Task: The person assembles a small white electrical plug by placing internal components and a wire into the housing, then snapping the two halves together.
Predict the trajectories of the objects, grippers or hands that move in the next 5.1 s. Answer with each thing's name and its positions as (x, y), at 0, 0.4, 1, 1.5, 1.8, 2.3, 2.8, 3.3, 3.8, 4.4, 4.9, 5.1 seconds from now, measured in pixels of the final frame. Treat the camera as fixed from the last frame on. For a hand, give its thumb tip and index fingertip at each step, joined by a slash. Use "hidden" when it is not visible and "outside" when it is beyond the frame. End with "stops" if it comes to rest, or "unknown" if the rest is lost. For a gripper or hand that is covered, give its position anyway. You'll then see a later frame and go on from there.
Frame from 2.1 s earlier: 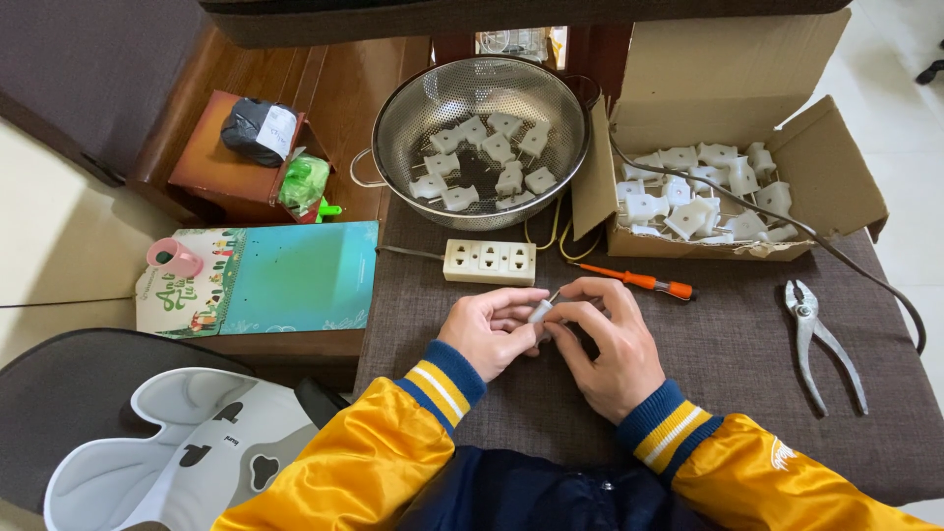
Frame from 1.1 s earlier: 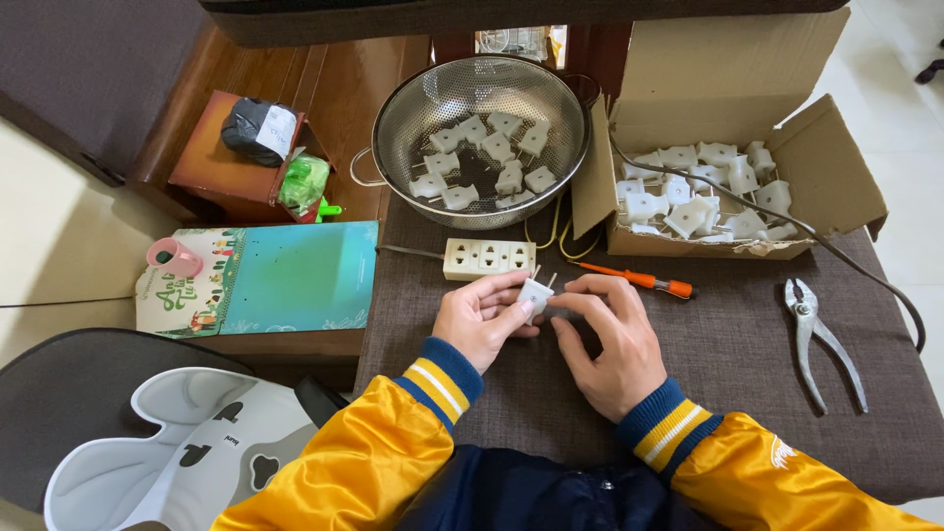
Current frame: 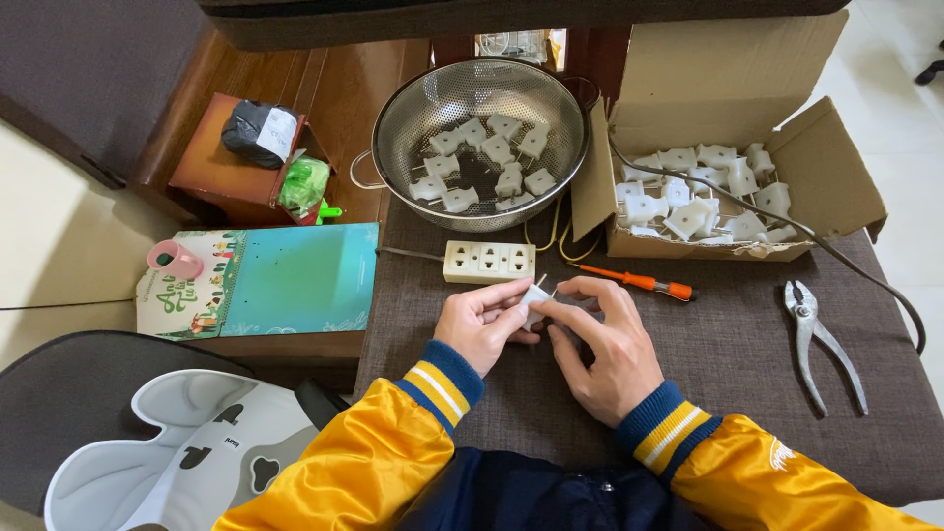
left hand: (528, 309)/(531, 279) (531, 310)/(533, 279) (539, 311)/(541, 295) (548, 318)/(550, 304) (543, 325)/(546, 304) (543, 315)/(536, 301) stops
right hand: (557, 329)/(538, 303) (557, 325)/(542, 290) (546, 330)/(548, 294) (553, 321)/(559, 303) (565, 312)/(555, 299) (579, 314)/(568, 296) (583, 314)/(567, 302) stops

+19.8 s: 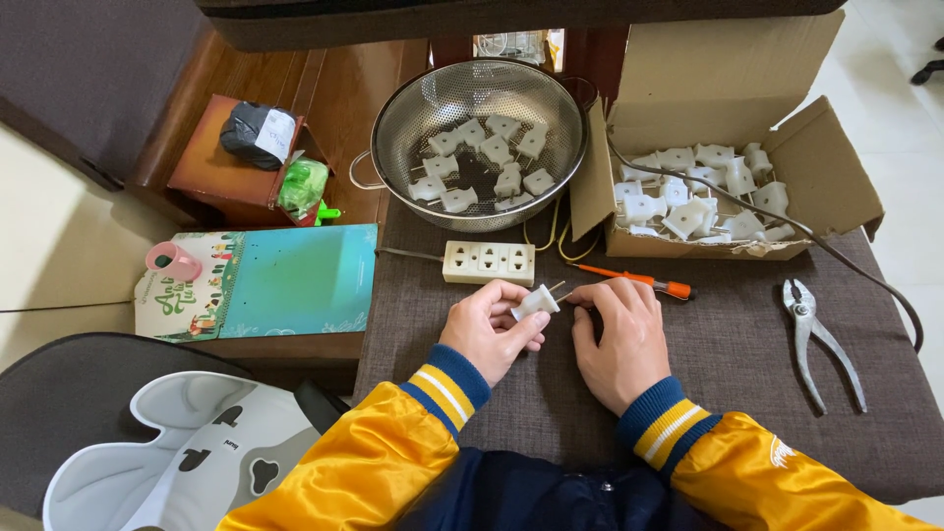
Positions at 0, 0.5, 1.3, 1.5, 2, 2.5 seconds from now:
left hand: (545, 318)/(538, 305) (543, 307)/(533, 298) (541, 301)/(530, 292) (536, 298)/(527, 294) (545, 303)/(532, 296) (544, 329)/(543, 309)
right hand: (583, 313)/(573, 303) (582, 314)/(572, 304) (584, 314)/(572, 304) (591, 311)/(582, 300) (592, 304)/(592, 300) (560, 325)/(555, 319)

